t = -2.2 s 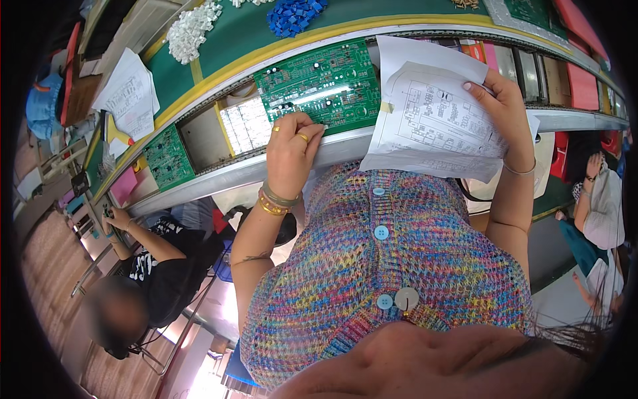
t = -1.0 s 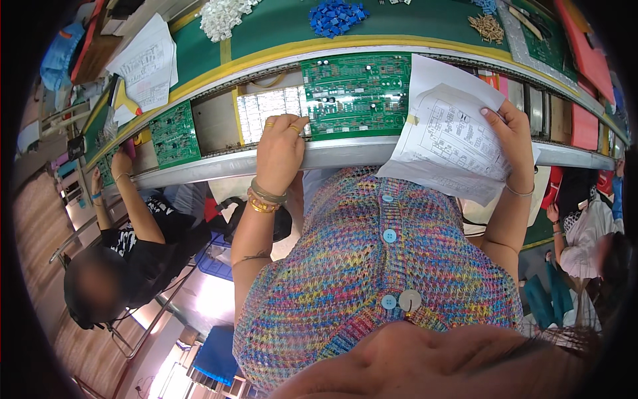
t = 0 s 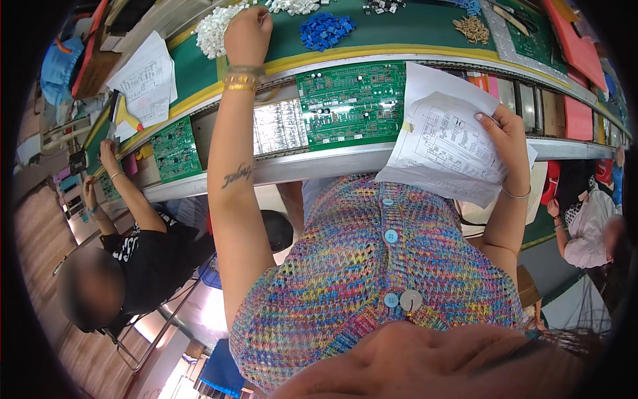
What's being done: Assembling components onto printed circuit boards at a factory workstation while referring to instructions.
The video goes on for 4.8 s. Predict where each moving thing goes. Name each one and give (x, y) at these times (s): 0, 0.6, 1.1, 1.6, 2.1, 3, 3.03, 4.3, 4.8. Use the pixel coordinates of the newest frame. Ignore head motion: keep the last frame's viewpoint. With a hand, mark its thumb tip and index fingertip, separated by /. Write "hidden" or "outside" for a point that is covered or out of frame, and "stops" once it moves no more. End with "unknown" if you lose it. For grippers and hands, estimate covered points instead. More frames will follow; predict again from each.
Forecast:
left hand: (271, 15)/(265, 12) (308, 149)/(309, 142) (314, 147)/(316, 139) (406, 183)/(395, 119) (421, 157)/(426, 148) (395, 148)/(404, 138) (396, 147)/(404, 138) (404, 167)/(406, 146) (403, 166)/(404, 146)
right hand: (478, 117)/(476, 105) (476, 116)/(472, 102) (476, 117)/(473, 103) (475, 126)/(472, 111) (487, 123)/(487, 108) (471, 104)/(480, 101) stops

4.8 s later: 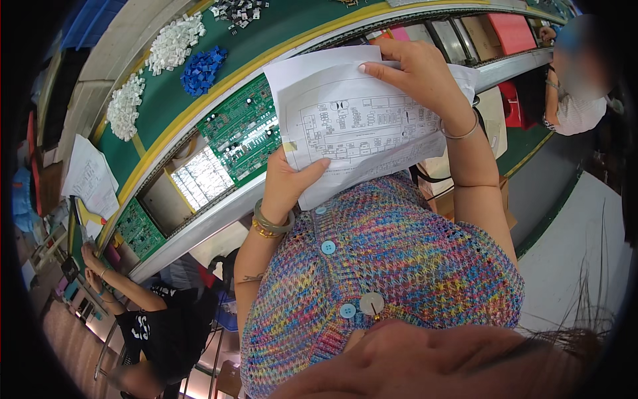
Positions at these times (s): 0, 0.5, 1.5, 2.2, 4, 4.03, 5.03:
white printed instruction sheets: (356, 120) (356, 119) (362, 114) (346, 126) (371, 125) (371, 123) (393, 121)
right hand: (364, 70)/(380, 60) (364, 70)/(381, 61) (376, 68)/(384, 62) (423, 46)/(420, 44) (392, 99)/(384, 81) (393, 95)/(387, 79) (403, 82)/(406, 74)

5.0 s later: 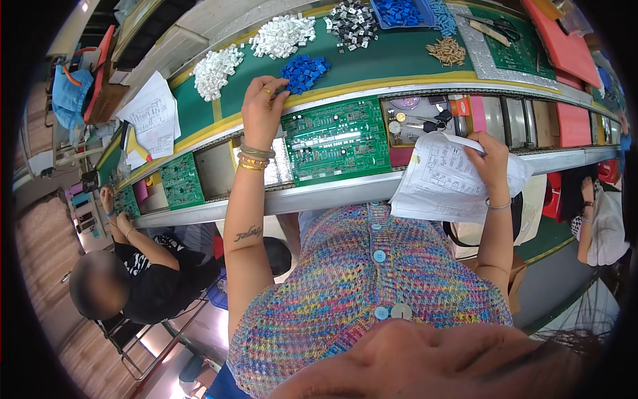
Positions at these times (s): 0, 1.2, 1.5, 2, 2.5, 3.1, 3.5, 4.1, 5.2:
small blue component: hidden hidden hidden hidden hidden hidden (281, 142) (295, 170) hidden
left hand: (287, 92)/(286, 84) (280, 153)/(279, 145) (271, 159)/(270, 151) (282, 143)/(281, 137) (285, 145)/(283, 137) (297, 94)/(291, 87) (280, 146)/(278, 135) (292, 175)/(292, 167) (334, 72)/(331, 68)
right hand: (467, 148)/(472, 142) (455, 130)/(462, 124) (454, 130)/(459, 123) (469, 130)/(473, 127) (468, 129)/(473, 127) (466, 129)/(471, 126) (469, 130)/(474, 128) (469, 128)/(474, 125) (474, 136)/(479, 133)

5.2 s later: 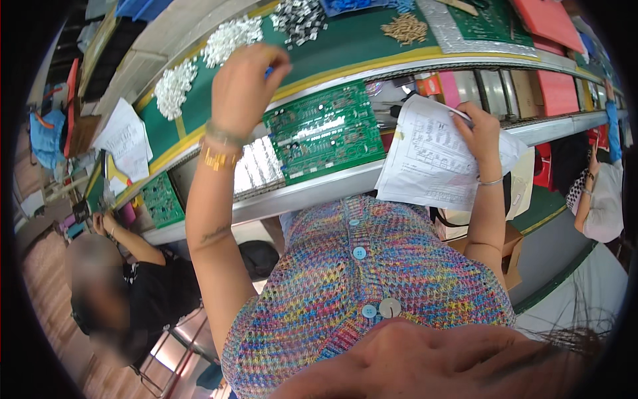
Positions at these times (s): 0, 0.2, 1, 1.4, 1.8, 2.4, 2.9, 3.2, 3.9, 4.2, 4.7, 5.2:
small blue component: hidden hidden (343, 54) (300, 117) (301, 128) (296, 137) (294, 137) (293, 137) (290, 137) (299, 132) (304, 131) (299, 136)
left hand: (288, 69)/(284, 66) (327, 7)/(326, 1) (330, 53)/(331, 45) (287, 121)/(290, 112) (288, 134)/(293, 123) (286, 144)/(292, 131) (290, 145)/(289, 139) (284, 147)/(284, 140) (287, 145)/(284, 137) (296, 139)/(294, 132) (299, 140)/(297, 133) (285, 142)/(287, 133)

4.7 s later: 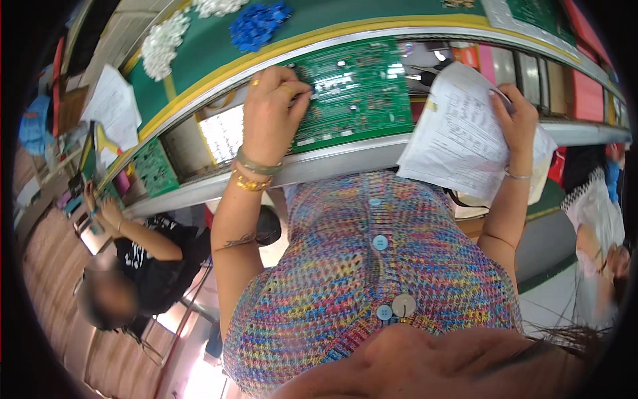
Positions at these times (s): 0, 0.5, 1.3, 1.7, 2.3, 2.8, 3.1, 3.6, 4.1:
small blue component: hidden hidden hidden (325, 43) (314, 132) (321, 133) stops
left hand: (305, 99)/(303, 91) (288, 101)/(290, 91) outside (314, 45)/(318, 33) (308, 137)/(307, 128) (316, 141)/(315, 132) (264, 128)/(259, 121) (385, 33)/(384, 24) (308, 9)/(303, 5)
right hand: (490, 92)/(495, 89) (476, 88)/(485, 84) (476, 88)/(484, 85) (476, 88)/(482, 81) (484, 87)/(489, 85) (484, 87)/(489, 86) (483, 89)/(489, 85) (482, 94)/(491, 79) (443, 15)/(436, 6)

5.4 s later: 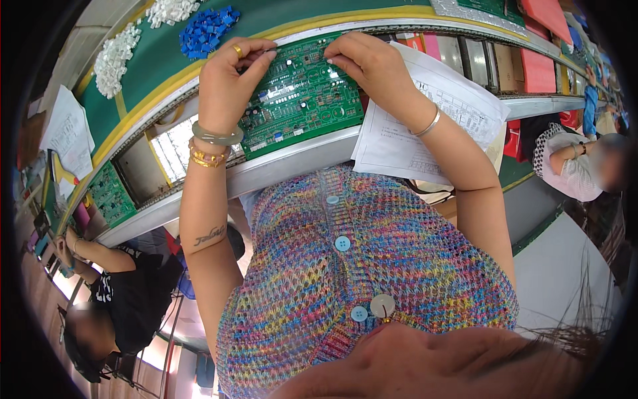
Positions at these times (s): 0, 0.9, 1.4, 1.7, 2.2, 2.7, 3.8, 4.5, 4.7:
left hand: (271, 56)/(272, 47) (276, 57)/(276, 46) (277, 57)/(277, 45) (276, 57)/(276, 50) (278, 57)/(277, 51) (280, 56)/(277, 50) (301, 62)/(295, 59) outside outside
right hand: (334, 62)/(333, 54) (335, 70)/(325, 62) (340, 66)/(325, 58) (344, 60)/(340, 51) (341, 63)/(342, 55) (334, 66)/(326, 64) outside outside (376, 29)/(368, 18)

